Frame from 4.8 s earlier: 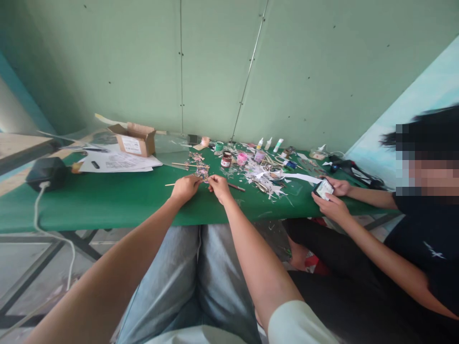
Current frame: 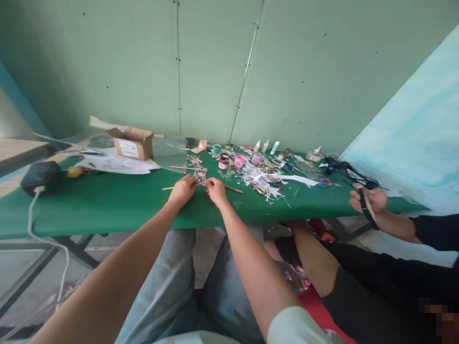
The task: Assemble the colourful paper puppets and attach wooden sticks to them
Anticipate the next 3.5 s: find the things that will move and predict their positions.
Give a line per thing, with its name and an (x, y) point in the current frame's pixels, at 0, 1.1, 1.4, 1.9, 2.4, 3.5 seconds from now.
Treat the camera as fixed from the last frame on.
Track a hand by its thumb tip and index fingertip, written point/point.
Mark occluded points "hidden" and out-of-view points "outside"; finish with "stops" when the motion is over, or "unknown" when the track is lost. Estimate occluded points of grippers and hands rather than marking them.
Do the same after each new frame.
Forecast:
thin wooden stick: (184, 186) (186, 185) (187, 185) (186, 186) (186, 186) (193, 245)
left hand: (196, 184)/(198, 186) (198, 182)/(200, 183) (198, 182)/(201, 184) (198, 183)/(200, 185) (198, 183)/(200, 182) (202, 242)/(205, 250)
right hand: (204, 180)/(204, 185) (207, 179)/(206, 186) (207, 180)/(208, 187) (206, 178)/(207, 185) (206, 178)/(207, 185) (218, 240)/(227, 251)

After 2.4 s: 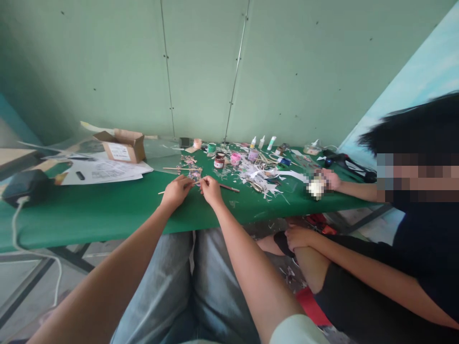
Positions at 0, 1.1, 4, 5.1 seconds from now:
thin wooden stick: (179, 188) (184, 253) (138, 290) (154, 292)
left hand: (192, 185)/(194, 184) (195, 249)/(198, 257) (163, 297)/(176, 290) (145, 283)/(148, 294)
right hand: (200, 179)/(201, 186) (211, 246)/(220, 258) (193, 289)/(201, 308) (173, 311)/(163, 328)

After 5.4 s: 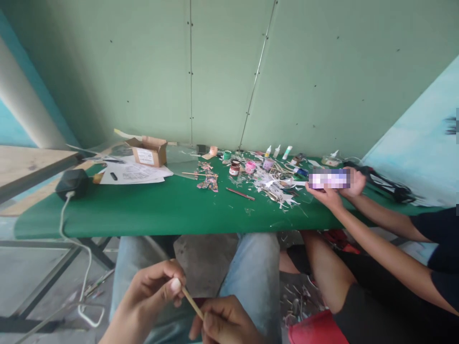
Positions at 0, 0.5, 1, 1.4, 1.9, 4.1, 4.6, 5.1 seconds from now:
thin wooden stick: (185, 291) (216, 252) (213, 254) (217, 263) (216, 270) (205, 324) (195, 317) (185, 311)
left hand: (182, 279)/(182, 293) (205, 239)/(211, 237) (205, 239)/(207, 247) (212, 245)/(212, 257) (213, 251)/(216, 263) (218, 323)/(214, 331) unknown
right hand: (204, 314)/(188, 338) (221, 269)/(209, 272) (225, 273)/(224, 281) (230, 279)/(225, 295) (229, 287)/(220, 308) (232, 319)/(231, 341) unknown

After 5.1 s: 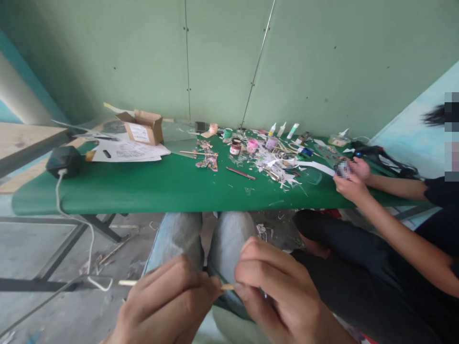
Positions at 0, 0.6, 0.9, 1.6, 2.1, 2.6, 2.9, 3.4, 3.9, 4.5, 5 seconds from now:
thin wooden stick: (179, 285) (169, 258) (174, 261) (208, 184) (225, 136) (209, 122) (201, 141) (205, 141) (201, 135) (203, 141) (200, 141)
left hand: (204, 287)/(219, 305) (195, 254)/(201, 271) (201, 258)/(206, 266) (217, 189)/(221, 187) (232, 135)/(234, 138) (215, 122)/(214, 125) (209, 141)/(211, 143) (213, 143)/(212, 144) (215, 136)/(213, 139) (213, 138)/(212, 140) (210, 142)/(212, 143)
right hand: (243, 280)/(235, 303) (237, 253)/(231, 256) (230, 255)/(223, 258) (229, 178)/(224, 180) (244, 134)/(241, 135) (242, 152)/(243, 152) (243, 154)/(244, 156) (213, 136)/(217, 137) (213, 136)/(214, 135) (216, 138)/(212, 138) (215, 139)/(212, 140)

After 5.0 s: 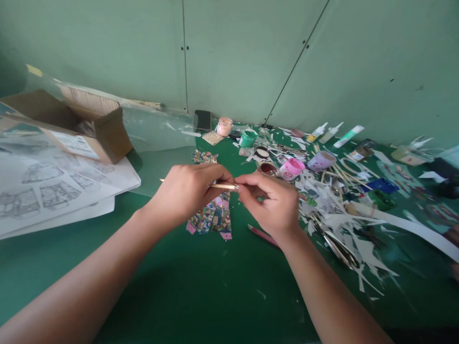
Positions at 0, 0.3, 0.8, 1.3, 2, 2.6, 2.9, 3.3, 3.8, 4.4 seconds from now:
thin wooden stick: (201, 183) (213, 187) (214, 188) (214, 187) (211, 178) (192, 191) (195, 195) stops
black smartphone: (203, 121) (203, 121) (203, 121) (203, 121) (203, 121) (203, 121) (197, 125) (199, 125) (199, 127) (207, 108)
left hand: (226, 184)/(229, 186) (231, 186)/(234, 187) (228, 184)/(231, 186) (225, 184)/(232, 182) (228, 178)/(229, 184) (209, 191)/(211, 191) (212, 196)/(212, 194) stops
right hand: (241, 184)/(234, 187) (244, 183)/(240, 186) (244, 182)/(239, 185) (242, 180)/(234, 181) (238, 182)/(237, 182) (204, 112)/(198, 111) (194, 125)/(194, 124) (196, 118)/(199, 116) (187, 123)/(202, 111) (196, 105)/(222, 86)

